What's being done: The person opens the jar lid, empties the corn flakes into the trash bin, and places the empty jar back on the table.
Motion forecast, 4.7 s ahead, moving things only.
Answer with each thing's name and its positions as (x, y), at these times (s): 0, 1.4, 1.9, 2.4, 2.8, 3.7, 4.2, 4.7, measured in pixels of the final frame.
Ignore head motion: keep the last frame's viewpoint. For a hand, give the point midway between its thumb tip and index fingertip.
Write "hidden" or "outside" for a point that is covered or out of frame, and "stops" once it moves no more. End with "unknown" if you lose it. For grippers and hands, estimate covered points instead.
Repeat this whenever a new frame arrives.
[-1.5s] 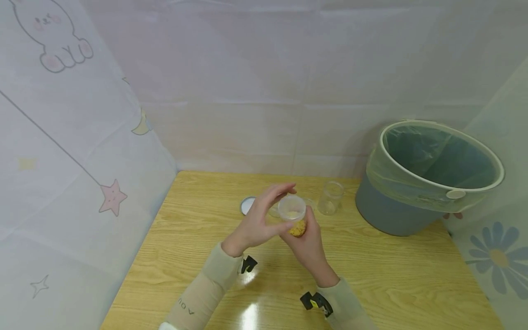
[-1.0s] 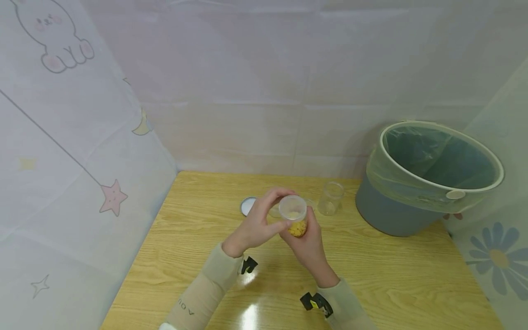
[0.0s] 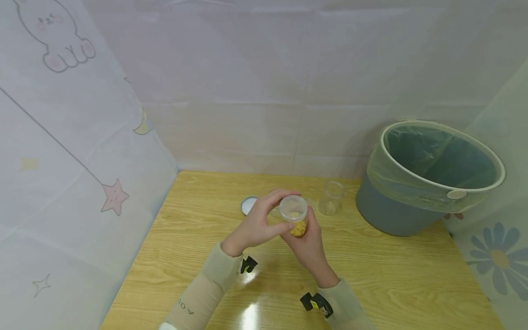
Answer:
translucent round plastic lid: (293, 208) (292, 209) (290, 210) (290, 209) (290, 210) (286, 208) (278, 195) (275, 191)
left hand: (303, 210) (304, 211) (303, 210) (302, 211) (302, 209) (301, 212) (289, 196) (286, 190)

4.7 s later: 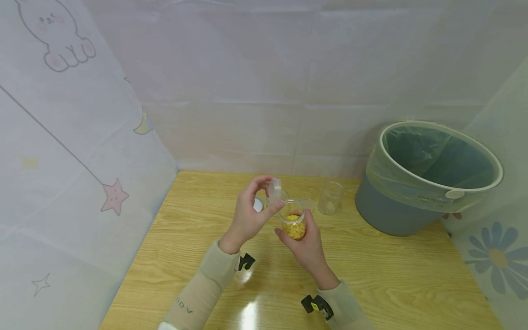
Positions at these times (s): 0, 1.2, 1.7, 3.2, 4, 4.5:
tall clear plastic jar: (294, 220) (312, 211) (338, 203) (479, 185) (489, 182) (486, 185)
translucent round plastic lid: (275, 191) (261, 198) (248, 205) (239, 215) (243, 219) (245, 220)
left hand: (285, 190) (271, 199) (256, 206) (247, 218) (250, 221) (253, 223)
right hand: (288, 224) (306, 214) (336, 205) (479, 185) (498, 180) (501, 184)

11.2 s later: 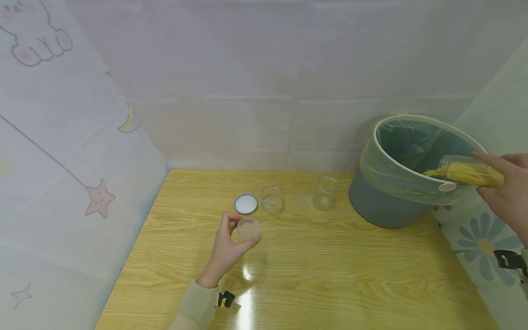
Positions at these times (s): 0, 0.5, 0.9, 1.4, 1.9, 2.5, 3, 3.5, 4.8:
tall clear plastic jar: (471, 171) (471, 172) (470, 171) (469, 171) (469, 171) (468, 171) (467, 170) (463, 165) (459, 157)
right hand: (496, 167) (496, 166) (495, 165) (494, 165) (494, 164) (495, 163) (494, 162) (490, 157) (480, 152)

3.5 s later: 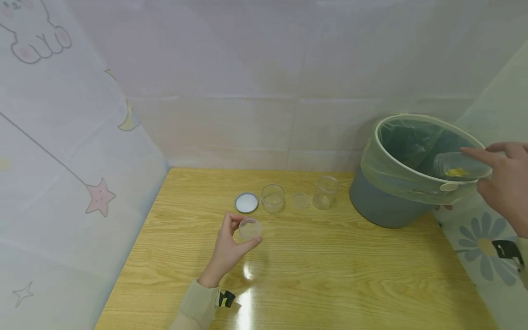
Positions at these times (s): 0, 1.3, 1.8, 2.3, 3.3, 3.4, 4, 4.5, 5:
tall clear plastic jar: (464, 165) (461, 157) (454, 163) (452, 163) (455, 143) (458, 142) (469, 132) (447, 144) (407, 157)
translucent round plastic lid: (250, 229) (251, 230) (251, 231) (251, 230) (253, 231) (253, 231) (249, 230) (244, 229) (237, 228)
left hand: (259, 231) (259, 232) (259, 232) (259, 231) (261, 232) (261, 232) (257, 231) (252, 231) (245, 230)
right hand: (492, 158) (482, 152) (480, 154) (481, 145) (485, 137) (485, 135) (480, 129) (451, 142) (410, 156)

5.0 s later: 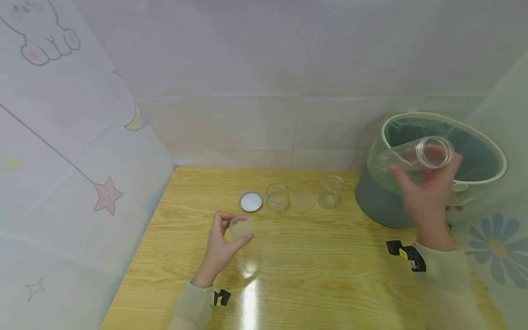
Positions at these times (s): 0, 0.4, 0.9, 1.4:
tall clear plastic jar: (415, 156) (376, 165) (323, 179) hidden
translucent round plastic lid: (242, 227) (236, 226) (229, 224) hidden
left hand: (249, 229) (244, 227) (236, 225) unknown
right hand: (419, 155) (379, 164) (326, 179) unknown

